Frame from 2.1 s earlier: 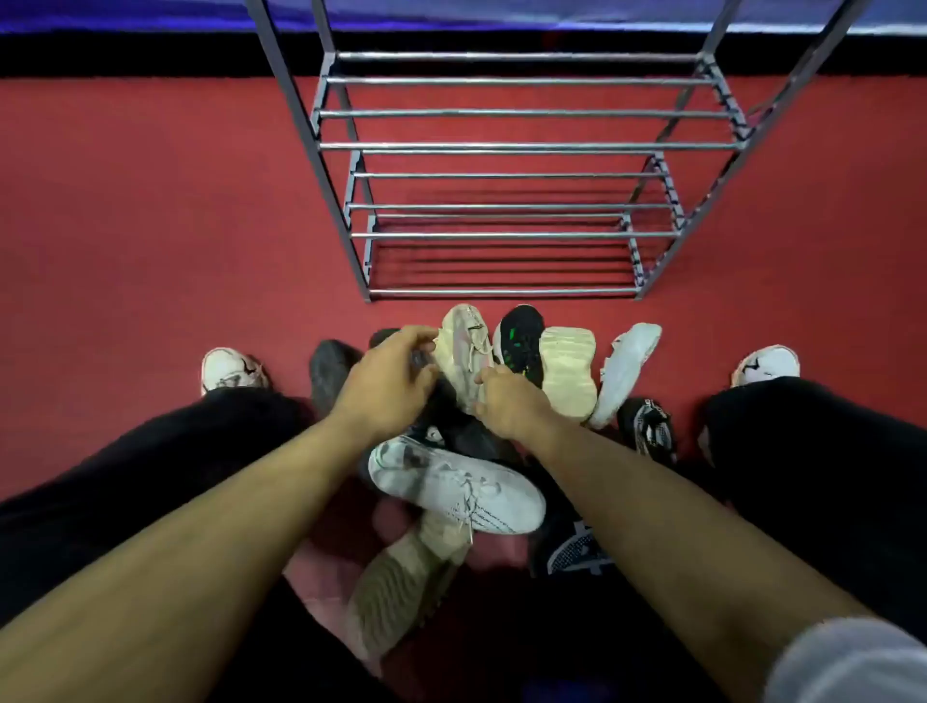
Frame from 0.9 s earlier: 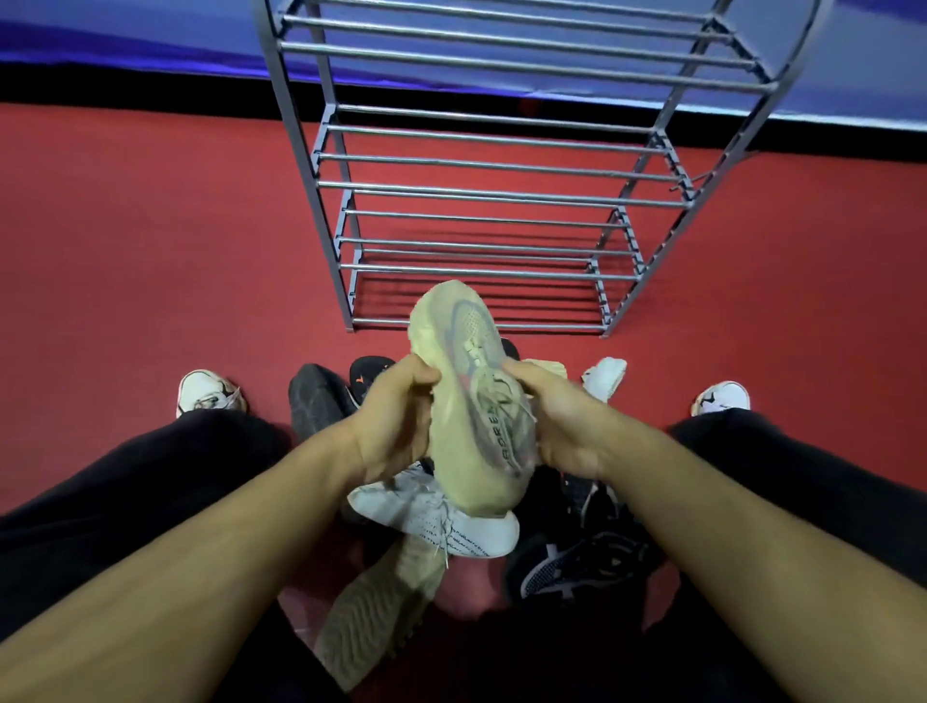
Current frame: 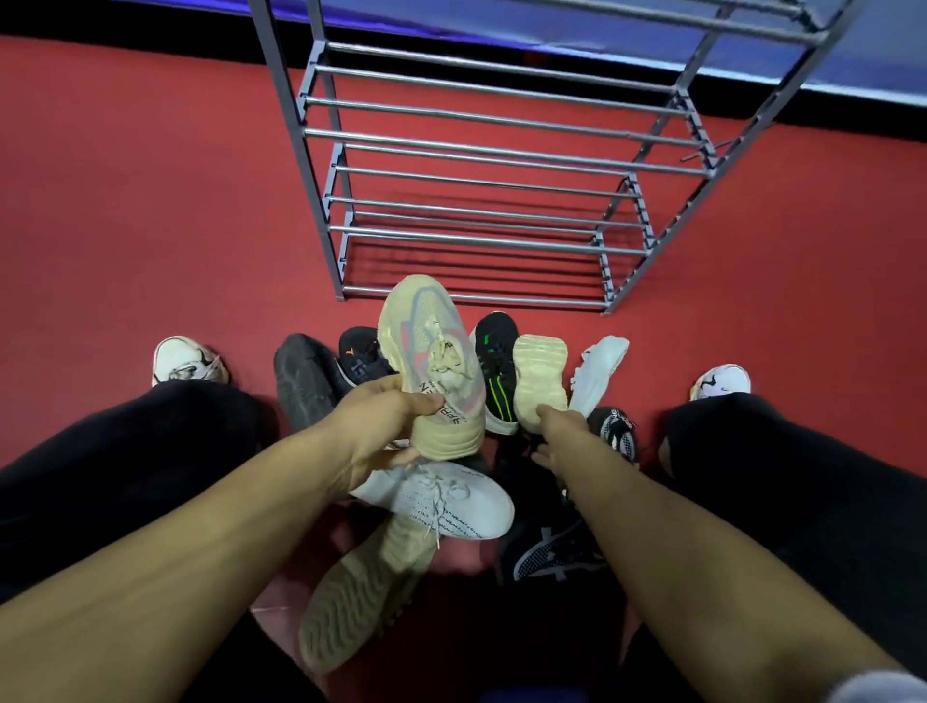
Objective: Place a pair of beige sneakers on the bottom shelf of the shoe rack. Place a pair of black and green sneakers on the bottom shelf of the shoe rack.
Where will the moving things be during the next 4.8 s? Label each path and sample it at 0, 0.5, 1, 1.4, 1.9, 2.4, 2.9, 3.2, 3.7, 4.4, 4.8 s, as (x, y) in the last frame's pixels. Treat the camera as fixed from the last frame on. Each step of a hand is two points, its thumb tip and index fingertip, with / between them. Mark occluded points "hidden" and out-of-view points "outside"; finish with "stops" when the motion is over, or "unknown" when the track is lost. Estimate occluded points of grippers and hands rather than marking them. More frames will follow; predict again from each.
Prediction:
beige sneaker with pink and grey trim: (430, 362) (398, 349) (394, 353) (393, 353) (384, 321) (399, 269) (392, 257) stops
beige sneaker with pink and grey trim: (540, 378) (523, 362) (479, 391) (477, 403) (471, 319) (448, 268) (437, 256) stops
black sneaker with orange V marks: (362, 355) (362, 355) (362, 355) (362, 355) (362, 355) (362, 355) (362, 355) (362, 355) (362, 355) (374, 371) (380, 376)
left hand: (443, 405)/(442, 392) (413, 371)/(411, 367) (405, 381)/(406, 373) (402, 379)/(407, 374) (382, 337)/(387, 332) (381, 280)/(388, 270) (377, 268)/(371, 265) (389, 268)/(386, 280) (368, 374)/(369, 374) (345, 428)/(296, 419) (335, 413)/(312, 415)
right hand: (534, 404)/(541, 415) (510, 421)/(527, 392) (508, 439)/(504, 426) (499, 435)/(514, 431) (485, 357)/(480, 350) (457, 297)/(456, 291) (449, 286)/(454, 283) (441, 315)/(451, 309) (426, 413)/(431, 401) (412, 395)/(429, 376) (388, 399)/(394, 378)

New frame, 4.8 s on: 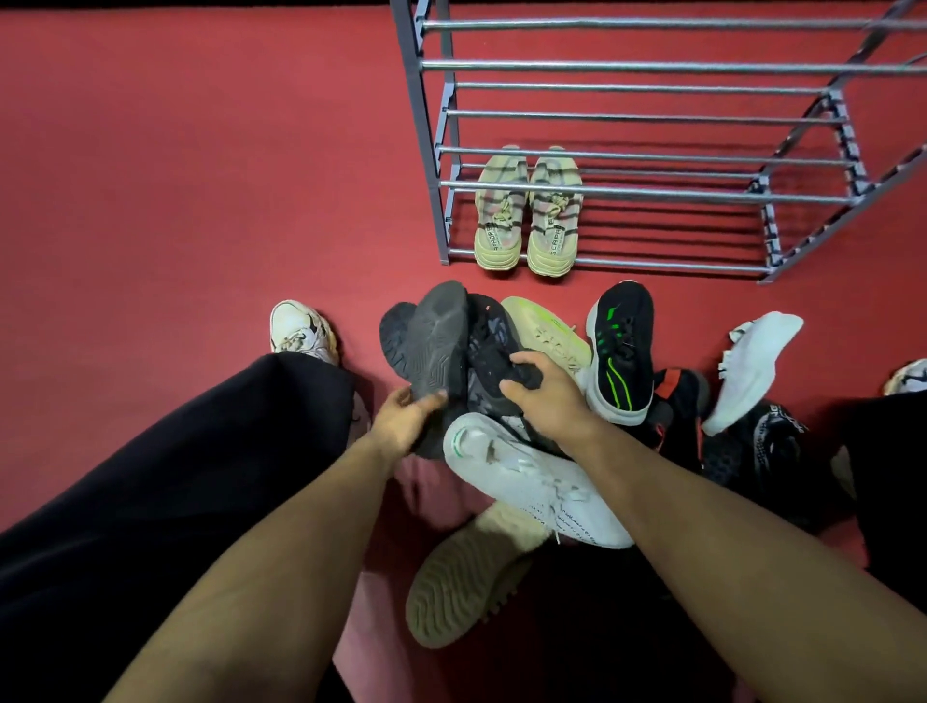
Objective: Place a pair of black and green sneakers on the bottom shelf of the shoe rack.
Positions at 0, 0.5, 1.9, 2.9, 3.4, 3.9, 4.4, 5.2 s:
black and green sneaker: (395, 335) (395, 335) (395, 335) (411, 276) (544, 397) (528, 416) (552, 385) (528, 371)
black and green sneaker: (620, 352) (620, 352) (620, 352) (620, 352) (620, 352) (640, 354) (644, 350) (552, 469)
black sneaker with red heel stripe: (436, 352) (434, 348) (478, 368) (463, 349) stops
black sneaker with orange V marks: (497, 355) (534, 367) (605, 406) (593, 394) (703, 512) (738, 485) stops
left hand: (443, 391)/(418, 389) (443, 379)/(419, 372) (453, 383)/(457, 379) (441, 344)/(424, 334) (525, 437)/(521, 431) (502, 439)/(477, 454) (527, 403)/(529, 421) (524, 389)/(528, 410)
right hand: (503, 380)/(508, 356) (576, 384)/(578, 355) (587, 420)/(587, 399) (576, 441)/(587, 418) (611, 466)/(610, 429) (634, 412)/(618, 420) (659, 388)/(645, 402) (610, 432)/(593, 446)

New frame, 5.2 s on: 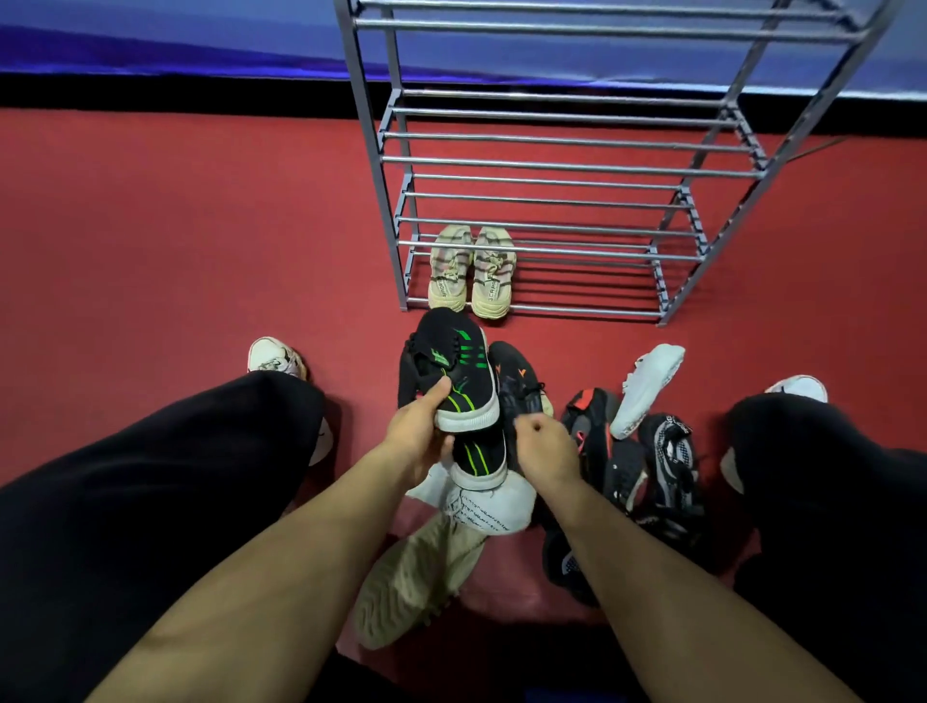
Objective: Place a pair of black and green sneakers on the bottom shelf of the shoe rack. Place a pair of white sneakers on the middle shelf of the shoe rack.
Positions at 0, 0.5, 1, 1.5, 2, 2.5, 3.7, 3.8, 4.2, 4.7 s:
black and green sneaker: (456, 368) (534, 398) (538, 399) (578, 346) (613, 277) stops
black and green sneaker: (479, 452) (476, 412) (473, 398) (519, 342) (557, 277) (562, 273) stops
white sneaker with black lettering: (646, 387) (646, 387) (646, 387) (646, 387) (646, 387) (646, 387) (566, 360) (538, 374) (521, 404) (510, 357)
left hand: (453, 382)/(458, 401) (455, 432)/(453, 456) (465, 437)/(460, 445) (502, 376)/(502, 383) (546, 304)/(549, 310) (561, 298)/(545, 299) (506, 337)/(511, 321) (481, 335)/(486, 314) (494, 430)/(495, 401) (507, 340)/(511, 361)
right hand: (522, 418)/(513, 434) (552, 440)/(544, 444) (556, 438)/(551, 430) (597, 382)/(593, 364) (630, 311)/(624, 292) (619, 311)/(621, 297) (606, 399)/(600, 366) (587, 391)/(576, 361) (553, 360)/(543, 324) (521, 391)/(511, 379)

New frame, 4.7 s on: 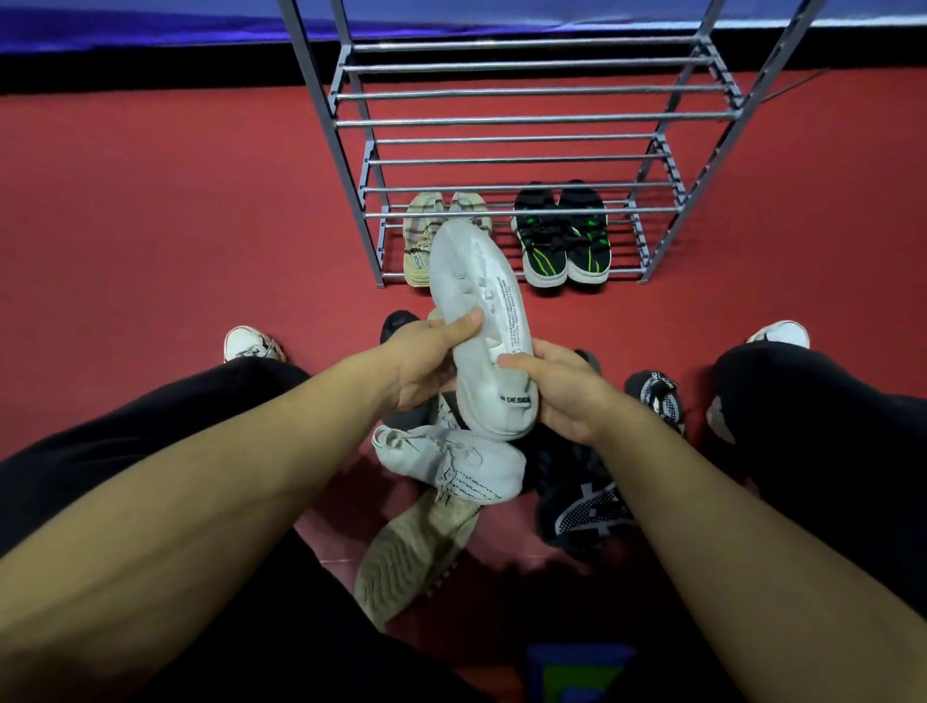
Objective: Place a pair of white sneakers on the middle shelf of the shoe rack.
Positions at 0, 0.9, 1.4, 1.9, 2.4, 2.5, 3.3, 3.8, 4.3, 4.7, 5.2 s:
white sneaker with black lettering: (484, 328) (556, 403) (518, 418) (525, 423) (529, 456) stops
white sneaker with black lettering: hidden hidden hidden hidden (461, 438) (461, 438) (451, 421) (458, 424) (445, 363) (463, 401) (469, 398)
white knit sneaker with mint accents: (450, 461) (462, 459) (452, 384) (448, 371) (478, 361) (498, 364) (535, 378) (538, 378) (504, 387) (610, 389) (611, 396)
left hand: (481, 310)/(488, 332) (442, 428)/(446, 422) (426, 353)/(432, 366) (410, 353)/(427, 353) (437, 335)/(459, 342) (441, 336)/(468, 361) (466, 437)/(459, 457) (457, 435)/(451, 439) (408, 384)/(421, 382) (432, 416)/(441, 421) (466, 408)/(473, 401)
right hand: (500, 362)/(489, 349) (568, 420)/(556, 399) (526, 433)/(516, 422) (537, 432)/(533, 448) (499, 384)/(494, 383) (514, 387)/(511, 385) (545, 397)/(552, 399) (547, 397)/(548, 398) (518, 418)/(521, 404) (617, 435)/(630, 425) (499, 399)/(490, 415)

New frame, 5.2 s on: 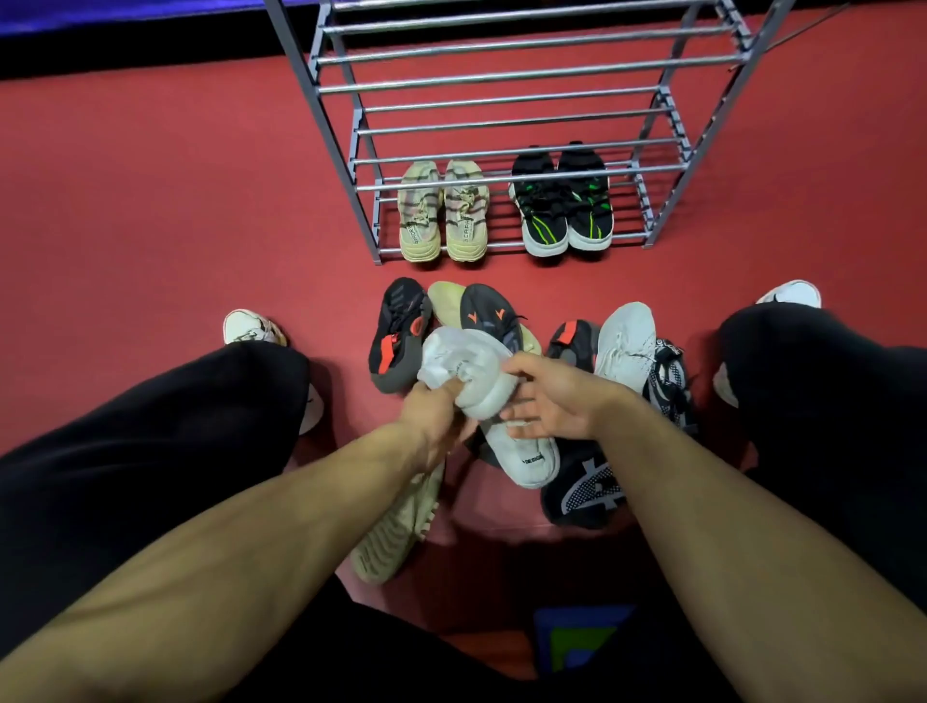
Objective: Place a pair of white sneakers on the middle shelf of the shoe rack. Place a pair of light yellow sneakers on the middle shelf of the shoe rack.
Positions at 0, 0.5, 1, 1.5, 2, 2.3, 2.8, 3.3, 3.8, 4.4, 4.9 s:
white sneaker with black lettering: (521, 444) (521, 444) (521, 444) (507, 396) (502, 213) (480, 147) (461, 127) (466, 134) stops
white sneaker with black lettering: (468, 371) (549, 345) (464, 338) (436, 336) (410, 227) (418, 172) (409, 139) stops
light yellow sneaker: (400, 525) (400, 525) (400, 525) (400, 525) (400, 525) (400, 525) (400, 525) (400, 525) (432, 471) (493, 450) (495, 384)
left hand: (466, 381)/(473, 374) (475, 414)/(479, 422) (481, 379)/(485, 388) (441, 369)/(448, 379) (406, 271)/(393, 260) (403, 190)/(398, 187) (394, 157)/(394, 165) (425, 267)/(434, 262) (422, 438)/(411, 428) (473, 411)/(481, 395) (454, 342)/(458, 354)
right hand: (499, 370)/(490, 387) (552, 392)/(552, 388) (527, 354)/(513, 388) (530, 410)/(542, 426) (526, 278)/(520, 261) (505, 190)/(502, 176) (479, 161)/(484, 152) (488, 295)/(480, 285) (486, 428)/(482, 419) (507, 383)/(503, 383) (511, 372)/(523, 356)

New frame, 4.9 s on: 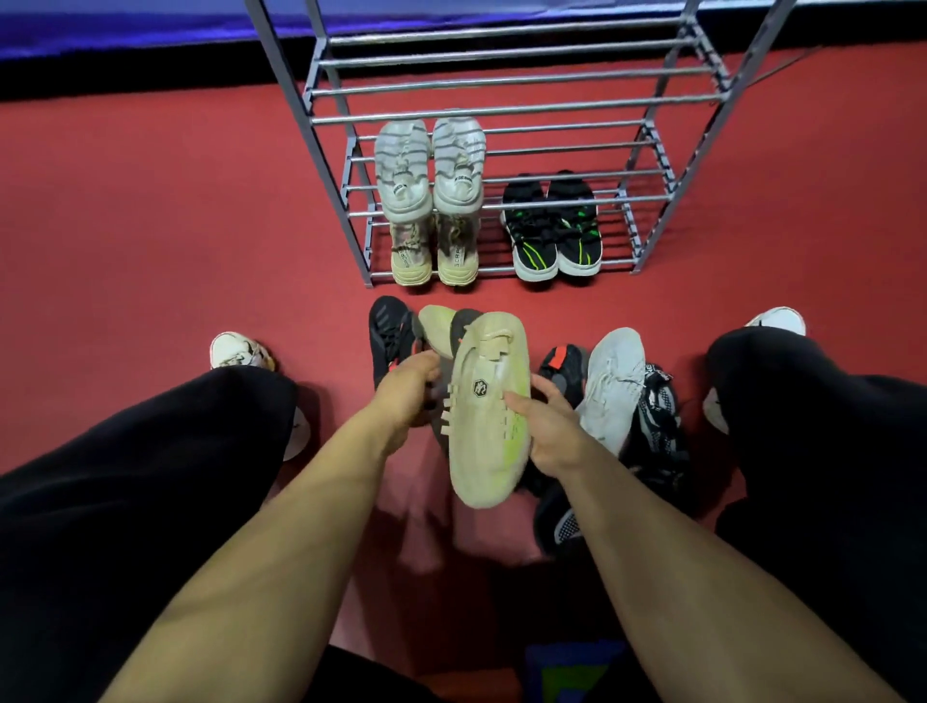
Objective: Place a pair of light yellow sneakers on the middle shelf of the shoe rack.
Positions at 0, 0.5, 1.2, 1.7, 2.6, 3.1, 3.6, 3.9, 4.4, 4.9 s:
light yellow sneaker: (487, 409) (470, 415) (474, 359) (413, 348) (410, 354) (452, 312) (503, 250) (533, 179) (545, 153) (549, 148)
light yellow sneaker: (437, 326) (437, 326) (437, 326) (516, 367) (495, 390) (549, 266) (592, 224) (603, 169) (598, 148) (599, 148)
left hand: (444, 370)/(448, 382) (424, 408)/(446, 411) (457, 375)/(455, 384) (416, 380)/(418, 371) (416, 386)/(418, 374) (451, 346)/(434, 333) (496, 287)/(475, 268) (527, 206)/(514, 196) (538, 172)/(520, 170) (530, 234)/(526, 227)
right hand: (501, 399)/(514, 382) (523, 355)/(535, 332) (486, 385)/(478, 377) (529, 367)/(527, 351) (487, 389)/(504, 382) (557, 349)/(562, 330) (623, 262)/(623, 251) (628, 200)/(628, 194) (624, 174)/(619, 177) (604, 248)/(618, 235)

